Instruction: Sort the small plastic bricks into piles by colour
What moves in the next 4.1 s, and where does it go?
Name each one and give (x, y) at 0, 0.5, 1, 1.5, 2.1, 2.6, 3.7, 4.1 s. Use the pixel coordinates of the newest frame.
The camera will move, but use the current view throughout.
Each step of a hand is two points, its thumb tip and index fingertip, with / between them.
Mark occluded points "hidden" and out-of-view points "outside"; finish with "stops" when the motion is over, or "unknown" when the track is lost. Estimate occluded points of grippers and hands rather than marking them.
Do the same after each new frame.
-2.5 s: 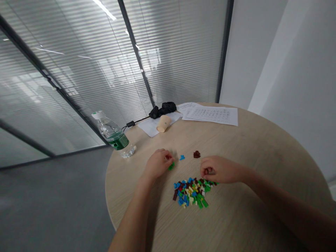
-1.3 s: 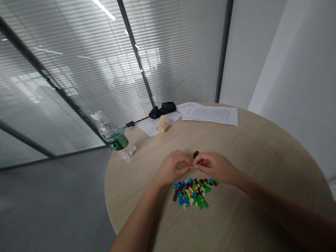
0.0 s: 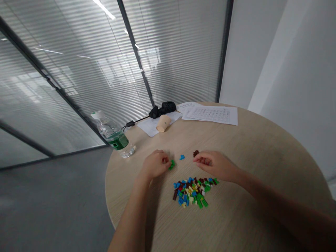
small green brick: hidden hidden (199, 173) (196, 167) (170, 161) hidden hidden hidden
left hand: (169, 163)/(167, 166) (176, 160)/(178, 160) (184, 164)/(186, 165) (196, 169)/(196, 170) (167, 161)/(167, 161) (169, 160)/(167, 162) (178, 161)/(180, 163) (180, 163)/(182, 164)
right hand: (198, 165)/(194, 164) (207, 179)/(204, 181) (202, 175)/(202, 175) (196, 170)/(199, 172) (198, 165)/(199, 169) (199, 176)/(199, 177) (201, 155)/(201, 157) (202, 154)/(202, 156)

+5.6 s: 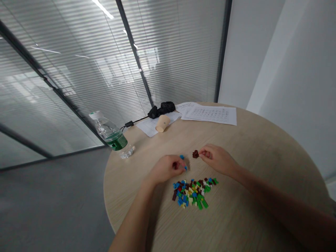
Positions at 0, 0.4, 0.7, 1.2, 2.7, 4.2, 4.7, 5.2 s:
small blue brick: (185, 169) (181, 156) (181, 156) (182, 156) (182, 156) hidden hidden hidden
left hand: (183, 170)/(184, 169) (180, 158)/(179, 156) (181, 158)/(179, 157) (181, 157)/(181, 156) (178, 157)/(178, 158) (181, 159)/(183, 158) (183, 177)/(188, 177) (184, 181)/(186, 183)
right hand: (202, 155)/(200, 156) (201, 157)/(199, 157) (199, 163)/(196, 163) (195, 180)/(190, 183) (196, 163)/(193, 164) (202, 155)/(201, 156) (201, 154)/(200, 154) (202, 154)/(200, 154)

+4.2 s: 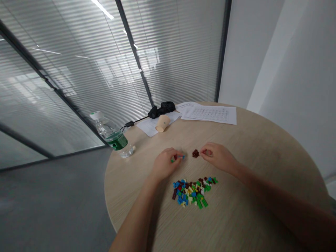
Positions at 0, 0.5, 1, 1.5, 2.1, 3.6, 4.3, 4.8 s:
small cream brick: hidden hidden hidden (187, 181) (187, 172) (190, 170) (186, 168) (186, 169)
left hand: (181, 158)/(183, 158) (182, 176)/(188, 176) (183, 181)/(186, 182) (184, 179)/(186, 181) (182, 172)/(186, 174) (182, 168)/(185, 168) (180, 181)/(182, 181) (182, 183)/(182, 184)
right hand: (201, 155)/(201, 156) (201, 154)/(200, 154) (202, 154)/(199, 153) (201, 154)/(198, 154) (199, 157)/(195, 157) (191, 168)/(190, 170) (192, 169)/(187, 170) (196, 167)/(191, 169)

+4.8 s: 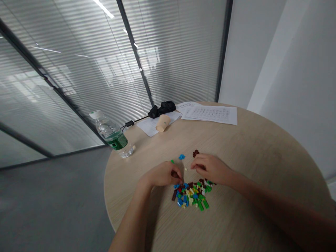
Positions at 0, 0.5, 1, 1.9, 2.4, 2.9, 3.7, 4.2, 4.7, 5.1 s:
small brown brick: (182, 182) (189, 167) (197, 154) (201, 153) stops
small blue brick: hidden hidden hidden hidden hidden (186, 186) (198, 157) (205, 157) (212, 157) (204, 157)
left hand: (182, 183)/(182, 185) (187, 168)/(187, 172) (186, 160)/(186, 162) (186, 169)/(186, 168) (185, 170)/(185, 170) (182, 167)/(185, 167) (188, 179)/(189, 180) (190, 185)/(190, 184) (190, 184)/(190, 183) (187, 168)/(188, 169)
right hand: (197, 167)/(191, 169) (194, 169)/(191, 169) (198, 156)/(198, 156) (203, 152)/(202, 153) (198, 161)/(195, 162) (192, 181)/(185, 186) (199, 156)/(197, 157) (204, 151)/(202, 150) (210, 153)/(208, 152) (209, 157)/(208, 160)

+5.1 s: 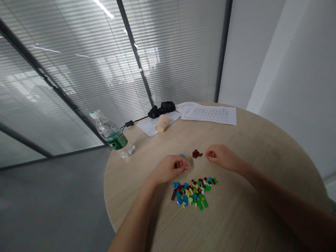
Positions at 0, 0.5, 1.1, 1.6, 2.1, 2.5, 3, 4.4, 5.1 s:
small blue brick: (203, 157) (193, 156) (181, 156) (181, 156) (181, 156) (181, 156) hidden hidden hidden
left hand: (187, 168)/(188, 169) (192, 165)/(191, 166) (178, 156)/(179, 155) (177, 156)/(179, 156) (178, 156)/(179, 155) (178, 155)/(180, 154) (182, 159)/(185, 159) (188, 184)/(191, 185) (188, 191)/(191, 190)
right hand: (208, 157)/(207, 160) (192, 165)/(195, 162) (199, 158)/(195, 154) (203, 155)/(200, 155) (196, 171)/(194, 173) (196, 179)/(191, 184) (196, 181)/(195, 183) (202, 155)/(201, 158) (195, 182)/(193, 185)

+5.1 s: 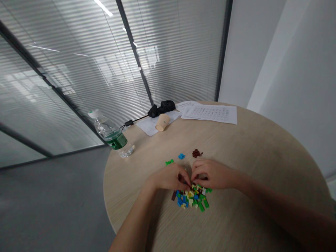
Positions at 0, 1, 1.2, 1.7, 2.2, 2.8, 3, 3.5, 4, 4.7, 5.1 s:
small brown brick: (191, 187) (191, 180) (191, 173) (202, 149) (200, 151) hidden hidden hidden hidden hidden hidden
small cream brick: hidden hidden hidden hidden hidden hidden (191, 193) (190, 188) (186, 167) (187, 168) (188, 171)
left hand: (189, 191)/(192, 190) (188, 181)/(191, 182) (189, 173)/(190, 176) (189, 177)/(190, 177) (190, 193)/(192, 190) (191, 196)/(193, 194) (190, 195)/(193, 195) (189, 189)/(190, 190) (182, 168)/(184, 169) (183, 168)/(185, 169) (183, 170)/(186, 171)
right hand: (196, 182)/(193, 185) (194, 182)/(194, 180) (193, 178)/(192, 173) (203, 150)/(202, 150) (201, 151)/(199, 152) (203, 150)/(200, 150) (202, 151)/(199, 152) (201, 153)/(197, 155) (196, 167)/(193, 169) (195, 170)/(187, 169) (196, 174)/(190, 175)

